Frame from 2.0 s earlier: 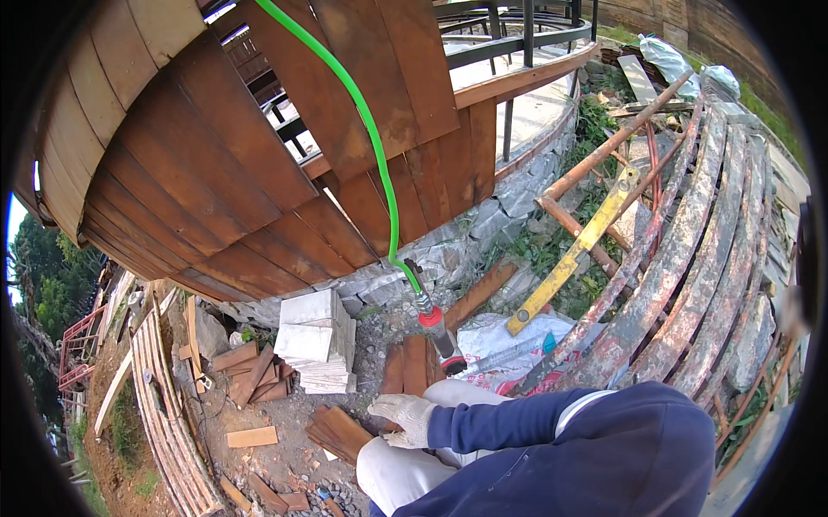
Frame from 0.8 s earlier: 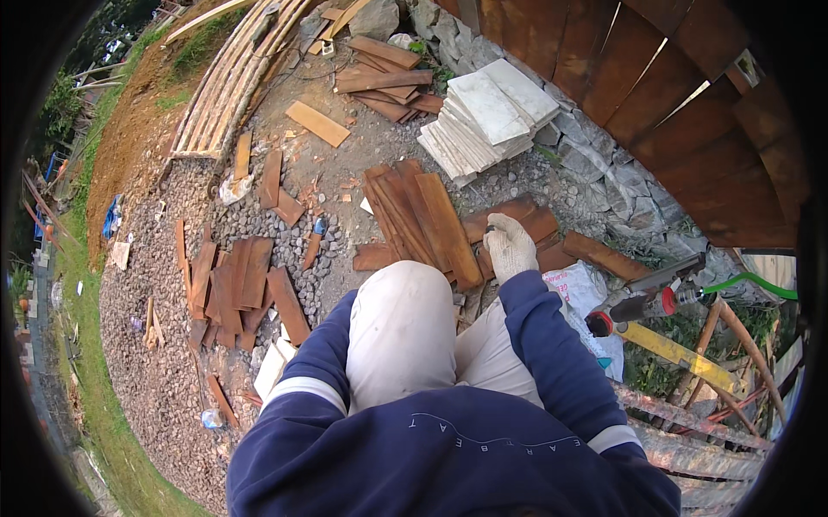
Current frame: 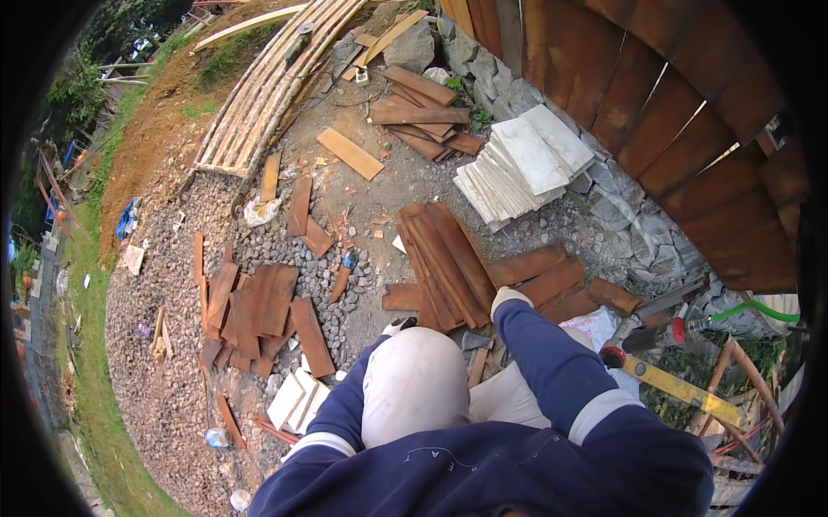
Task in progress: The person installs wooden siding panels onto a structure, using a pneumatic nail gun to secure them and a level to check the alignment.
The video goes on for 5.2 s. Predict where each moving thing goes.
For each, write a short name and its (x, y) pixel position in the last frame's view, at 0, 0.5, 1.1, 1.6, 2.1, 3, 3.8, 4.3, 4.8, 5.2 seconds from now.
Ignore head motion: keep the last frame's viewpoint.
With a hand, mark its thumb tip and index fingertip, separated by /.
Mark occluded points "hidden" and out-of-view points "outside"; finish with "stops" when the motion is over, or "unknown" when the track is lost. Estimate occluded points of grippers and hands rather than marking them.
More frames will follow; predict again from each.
brown wooden siding panel: (466, 256) (531, 242) hidden hidden hidden hidden hidden hidden hidden hidden
red and grey pneumatic nail gun: (648, 337) (648, 337) (648, 337) (648, 337) (648, 337) (648, 337) (648, 337) (663, 321) (690, 348) (773, 382)
left hand: (394, 329)/(390, 328) (460, 221)/(469, 198) unknown
right hand: (498, 307)/(506, 296) (534, 330)/(532, 303) (771, 350)/(792, 340) unknown

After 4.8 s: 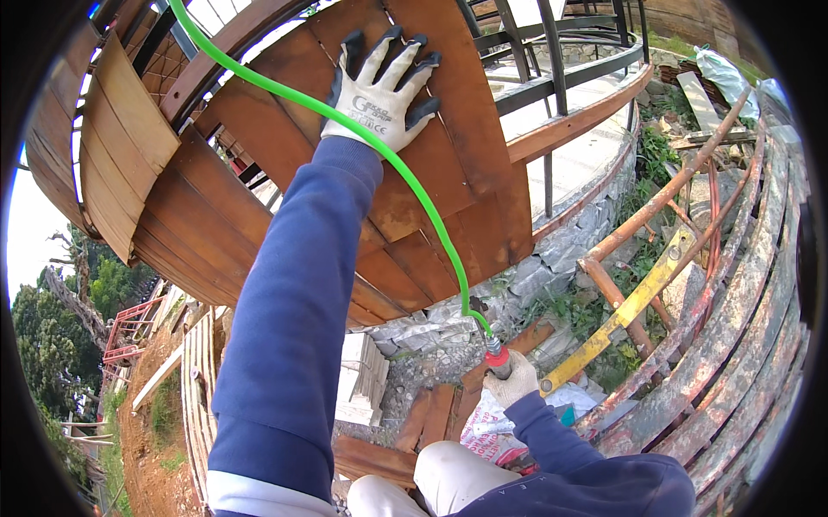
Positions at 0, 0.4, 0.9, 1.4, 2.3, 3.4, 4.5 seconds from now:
red and grey pneumatic nail gun: (501, 367) (578, 272) (593, 210) (587, 174) (575, 160) (560, 150) outside
left hand: (425, 106)/(429, 59) (430, 102)/(431, 58) (430, 102)/(430, 60) (430, 104)/(432, 61) (430, 104)/(431, 59) (436, 105)/(437, 63) (463, 288)/(463, 242)
right hand: (490, 373)/(497, 358) (565, 292)/(565, 265) (580, 225)/(571, 190) (571, 184)/(562, 163) (564, 170)/(555, 155) (550, 164)/(539, 149) outside

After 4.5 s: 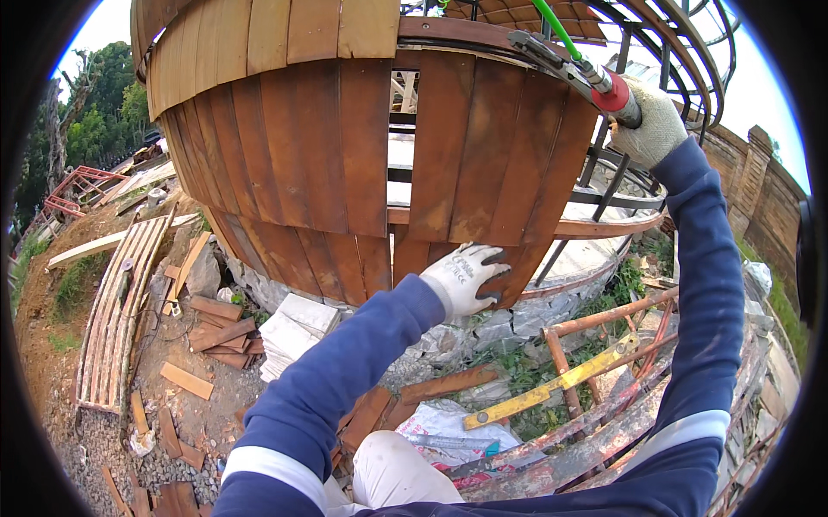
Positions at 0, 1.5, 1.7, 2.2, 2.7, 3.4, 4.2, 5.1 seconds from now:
red and grey pneumatic nail gun: (612, 100) (435, 387) (437, 388) (480, 389) stops
yellow spirit level: (563, 383) (563, 383) (563, 383) (565, 381) (569, 326) (556, 193) stops
left hand: (484, 298)/(498, 266) (334, 439)/(334, 438) (334, 437)/(334, 437) (317, 441)/(316, 442) (328, 416)/(328, 405) (538, 195)/(564, 169) (535, 195)/(567, 177) unknown
right hand: (614, 119)/(601, 84) (402, 392)/(416, 375) (402, 405)/(419, 382) (502, 408)/(519, 408) (531, 353)/(548, 338) (539, 262)/(551, 232) (544, 261)/(554, 229) (544, 258)/(555, 228)

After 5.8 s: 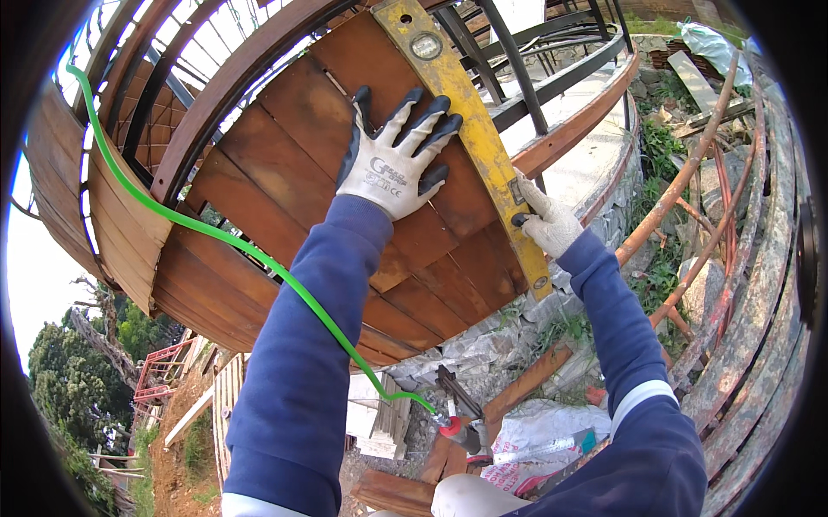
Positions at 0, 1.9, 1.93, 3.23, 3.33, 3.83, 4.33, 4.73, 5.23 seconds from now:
yellow spirit level: (481, 137) (520, 156) (523, 155) (489, 142) (499, 136) (500, 161) (489, 138) stops
left hand: (441, 171)/(455, 119) (442, 163)/(428, 115) (443, 163)/(429, 115) (440, 163)/(440, 108) (441, 163)/(436, 105) (441, 163)/(429, 110) (443, 161)/(439, 108) stops
right hand: (529, 223)/(515, 177) (547, 265)/(563, 201) (548, 264)/(566, 200) (502, 219)/(520, 160) (502, 216)/(528, 158) (512, 247)/(538, 190) (506, 223)/(525, 162) stops

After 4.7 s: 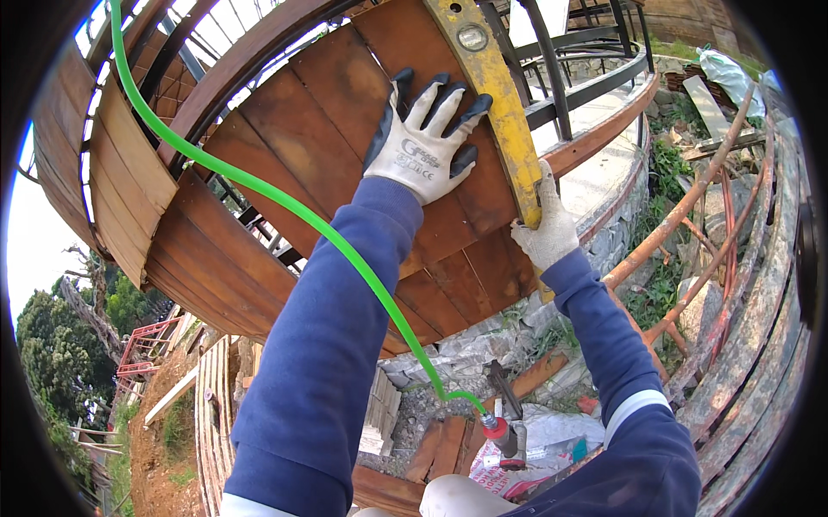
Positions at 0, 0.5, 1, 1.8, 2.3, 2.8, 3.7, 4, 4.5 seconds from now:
yellow spirit level: (514, 136) (512, 136) (512, 136) (515, 136) (515, 136) (516, 136) (534, 131) (520, 134) (520, 136)
left hand: (471, 153)/(479, 102) (470, 155)/(479, 104) (471, 154)/(479, 104) (471, 150)/(477, 104) (471, 154)/(479, 102) (472, 154)/(479, 102) (473, 152)/(462, 102) (473, 153)/(469, 98) (473, 152)/(476, 96)
right hand: (520, 223)/(545, 164) (520, 225)/(543, 166) (521, 224)/(545, 164) (522, 223)/(546, 164) (521, 224)/(546, 165) (521, 223)/(546, 164) (541, 216)/(564, 158) (527, 222)/(550, 162) (522, 221)/(548, 162)

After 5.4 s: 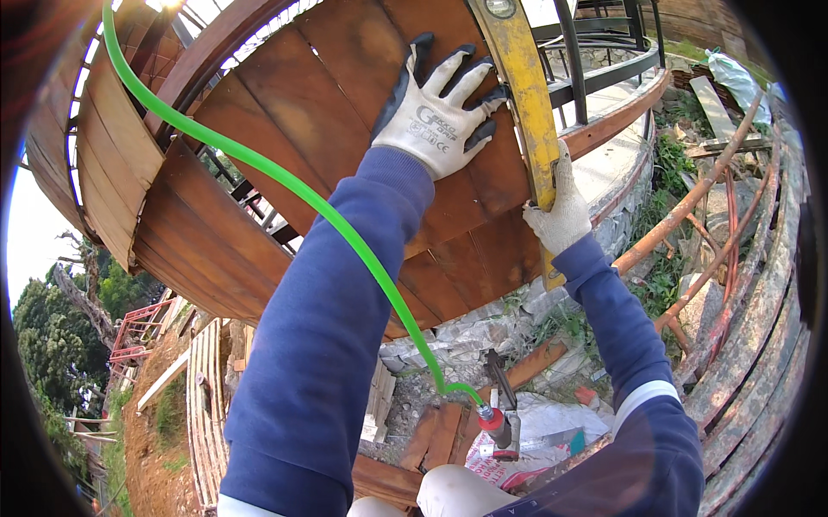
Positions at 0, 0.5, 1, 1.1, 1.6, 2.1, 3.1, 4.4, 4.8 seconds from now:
yellow spirit level: (537, 118) (536, 116) (536, 115) (534, 115) (533, 114) (620, 196) (712, 404) (678, 439) (678, 439)
left hand: (488, 126)/(495, 92) (492, 125)/(511, 75) (492, 127)/(511, 75) (493, 127)/(510, 75) (493, 126)/(509, 75) (491, 125)/(497, 70) (420, 468)/(417, 461) (415, 500)/(418, 485) (402, 501)/(401, 487)
right hand: (535, 202)/(563, 141) (533, 204)/(562, 143) (534, 207)/(562, 145) (534, 208)/(562, 145) (533, 205)/(561, 144) (580, 269)/(628, 217) (679, 446)/(716, 420) (381, 494)/(374, 480) (496, 499)/(494, 478)

